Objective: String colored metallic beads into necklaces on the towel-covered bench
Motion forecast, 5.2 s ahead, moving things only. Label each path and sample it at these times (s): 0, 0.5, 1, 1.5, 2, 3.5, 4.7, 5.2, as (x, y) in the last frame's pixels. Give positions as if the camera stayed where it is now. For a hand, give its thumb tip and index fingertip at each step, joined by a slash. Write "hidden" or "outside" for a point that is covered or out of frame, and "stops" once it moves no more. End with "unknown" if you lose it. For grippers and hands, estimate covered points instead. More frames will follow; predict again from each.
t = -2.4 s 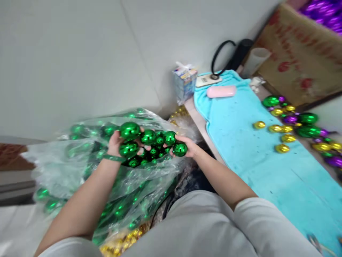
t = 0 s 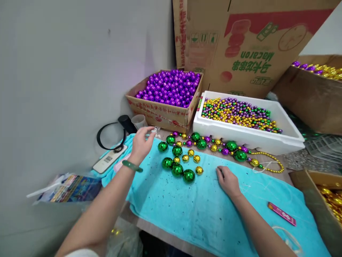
pair of medium purple beads: hidden hidden hidden hidden (171, 87) (194, 162) (190, 164) (190, 164)
left hand: (155, 133)/(155, 130) (182, 103)/(180, 99) (184, 106)/(184, 103) unknown

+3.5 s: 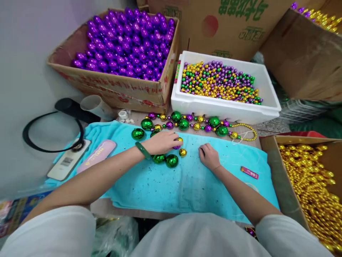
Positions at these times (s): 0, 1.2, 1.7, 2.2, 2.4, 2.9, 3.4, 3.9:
handful of medium purple beads: hidden hidden hidden hidden (116, 66) (146, 72) (189, 145) (188, 148)
left hand: (176, 147)/(181, 146) (122, 75)/(116, 69) unknown

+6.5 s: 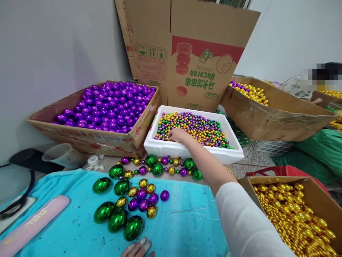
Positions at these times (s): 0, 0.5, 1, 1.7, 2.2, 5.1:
handful of small gold beads: hidden (179, 132) (182, 137) (171, 197) (170, 199) (170, 199)
right hand: (169, 141)/(169, 138) (175, 125)/(175, 128) (180, 124)/(178, 125) (182, 179)/(172, 183) (185, 181)/(176, 185) (154, 136)/(156, 136)

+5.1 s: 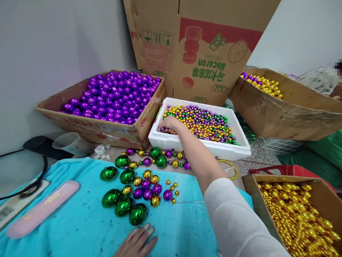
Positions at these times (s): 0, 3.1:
handful of small purple beads: (163, 129) (178, 191)
left hand: outside/(158, 241) (180, 193)/(191, 191)
right hand: (158, 129)/(161, 129) (225, 133)/(226, 135)

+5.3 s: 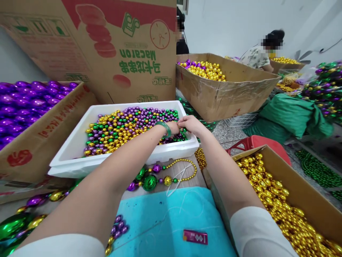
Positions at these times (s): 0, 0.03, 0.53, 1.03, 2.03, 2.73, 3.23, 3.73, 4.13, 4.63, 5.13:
handful of small green beads: hidden hidden (182, 127) (184, 129) (185, 128) (156, 172) (128, 247) (134, 218) (125, 218) (130, 219) (130, 219)
left hand: (179, 133)/(179, 134) (178, 133)/(178, 135) (177, 138)/(179, 141) (179, 143)/(179, 143) unknown
right hand: (177, 126)/(178, 124) (177, 126)/(178, 124) (179, 127)/(179, 123) (181, 125)/(179, 122) (183, 125)/(181, 121) (162, 161)/(159, 162) (134, 232)/(135, 227) (123, 217)/(127, 216) (119, 216)/(125, 211) (153, 221)/(149, 221) (161, 230)/(158, 228)

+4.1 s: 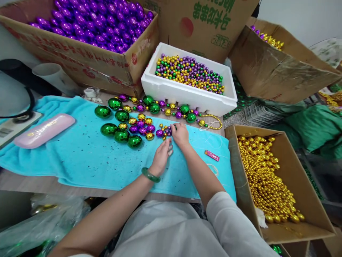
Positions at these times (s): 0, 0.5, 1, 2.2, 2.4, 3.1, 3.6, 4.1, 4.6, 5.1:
long needle with white thread: (183, 141) (183, 141) (182, 142) (189, 147) (186, 148) (191, 137) (197, 147) (185, 154) (184, 154) (187, 148)
single small green bead: hidden hidden hidden hidden hidden (178, 137) (177, 137) (160, 133) (160, 135) (190, 151)
left hand: (169, 140)/(172, 139) (162, 156)/(163, 156) (163, 160)/(162, 159) (186, 141)/(185, 141) (184, 143)/(184, 143) (176, 143)/(179, 140) (179, 138)/(181, 134) (158, 131)/(158, 130) (163, 136)/(160, 130) (160, 136)/(162, 127)
right hand: (172, 125)/(172, 126) (190, 137)/(187, 136) (193, 144)/(190, 144) (197, 148)/(193, 143) (189, 153)/(187, 150) (199, 153)/(198, 153) (203, 155)/(202, 156) (192, 160)/(191, 161) (191, 160)/(191, 161) (193, 156)/(192, 156)

